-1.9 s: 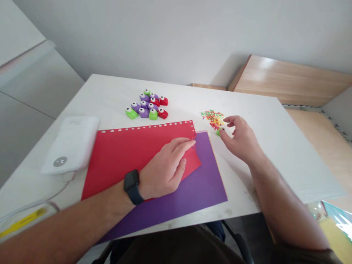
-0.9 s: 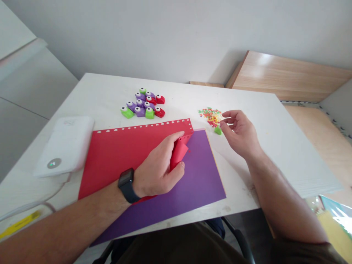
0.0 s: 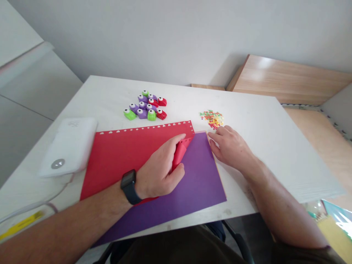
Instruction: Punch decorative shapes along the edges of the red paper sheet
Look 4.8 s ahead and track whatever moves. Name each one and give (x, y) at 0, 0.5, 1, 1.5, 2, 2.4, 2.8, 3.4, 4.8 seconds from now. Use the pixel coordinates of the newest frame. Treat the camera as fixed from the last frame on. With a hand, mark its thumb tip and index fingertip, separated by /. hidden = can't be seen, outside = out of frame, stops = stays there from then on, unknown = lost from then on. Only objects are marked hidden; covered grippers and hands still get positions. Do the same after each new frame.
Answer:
red paper sheet: (136, 155) (136, 156) (136, 156) (140, 157) (144, 159) (151, 165) (151, 165) (151, 165) (145, 156)
green craft punch: hidden hidden (221, 131) (218, 132) (218, 135) (218, 137) (219, 137) (218, 136) (227, 137)
red craft punch: (161, 114) (161, 114) (161, 114) (161, 114) (161, 114) (161, 114) (161, 114) (166, 120) (207, 153)
left hand: (182, 163)/(186, 136) (182, 164)/(188, 137) (184, 165)/(189, 137) (192, 176)/(193, 144) (187, 161)/(190, 145) (166, 133)/(161, 118) (170, 127)/(168, 119) (163, 122)/(168, 122) (191, 188)/(196, 158)
right hand: (211, 140)/(210, 142) (219, 136)/(213, 134) (222, 132)/(221, 124) (217, 134)/(218, 132) (217, 137)/(221, 138) (217, 138)/(220, 139) (215, 138)/(218, 135) (215, 138)/(218, 135) (212, 156)/(207, 153)

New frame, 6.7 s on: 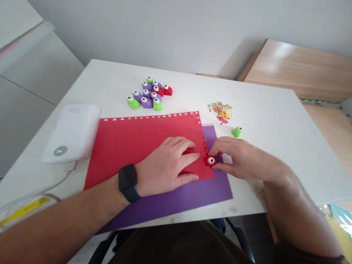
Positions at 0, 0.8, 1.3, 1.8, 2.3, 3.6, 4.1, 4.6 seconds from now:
right hand: (216, 164)/(212, 161) (214, 161)/(209, 158) (214, 161)/(209, 157) (214, 161)/(208, 157) (214, 162)/(207, 155) (214, 162)/(210, 158) (214, 162)/(209, 157) (213, 155)/(219, 157)

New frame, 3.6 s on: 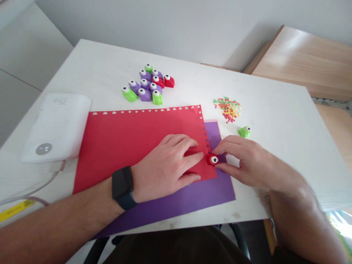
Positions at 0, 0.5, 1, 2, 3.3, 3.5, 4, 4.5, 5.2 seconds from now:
left hand: (200, 174)/(202, 158) (200, 174)/(202, 157) (200, 174)/(203, 155) (203, 177)/(206, 154) (202, 171)/(215, 157) (202, 171)/(214, 156) (205, 178)/(210, 148) (203, 176)/(205, 153) (203, 175)/(204, 154)
right hand: (218, 164)/(214, 159) (218, 164)/(213, 158) (218, 158)/(223, 159) (212, 158)/(223, 163) (212, 155)/(221, 166) (211, 155)/(220, 166) (215, 154)/(224, 161) (220, 164)/(216, 159) (220, 163)/(216, 160)

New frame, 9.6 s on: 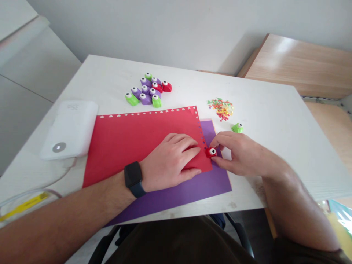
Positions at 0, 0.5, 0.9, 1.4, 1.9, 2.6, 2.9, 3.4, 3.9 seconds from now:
red craft punch: (211, 152) (215, 149) (214, 145) stops
left hand: (201, 169)/(201, 153) (201, 169)/(200, 153) (200, 169)/(201, 151) (199, 165)/(201, 149) (202, 179)/(202, 147) (200, 172)/(201, 148) (201, 173)/(201, 147) (194, 159)/(192, 161) (195, 158)/(191, 162)
right hand: (218, 158)/(213, 153) (219, 154)/(216, 150) (218, 149)/(215, 145) (217, 152)/(210, 138) (216, 152)/(206, 144) (217, 155)/(206, 152) (212, 153)/(210, 158) (211, 150)/(209, 148) (211, 148)/(210, 149)

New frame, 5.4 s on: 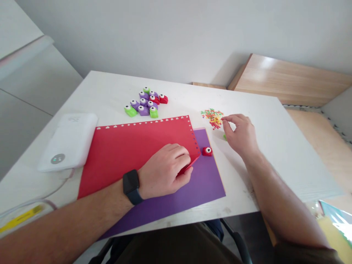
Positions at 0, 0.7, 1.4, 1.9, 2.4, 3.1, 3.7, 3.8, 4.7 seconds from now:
red craft punch: (207, 152) (208, 151) (208, 158) (207, 162) (206, 166) (204, 166) stops
left hand: (190, 166)/(186, 170) (194, 176)/(188, 169) (195, 176)/(189, 170) stops
right hand: (225, 122)/(222, 122) (211, 156)/(207, 152) (211, 162)/(207, 158) (213, 166)/(207, 162) (212, 169)/(206, 165) stops

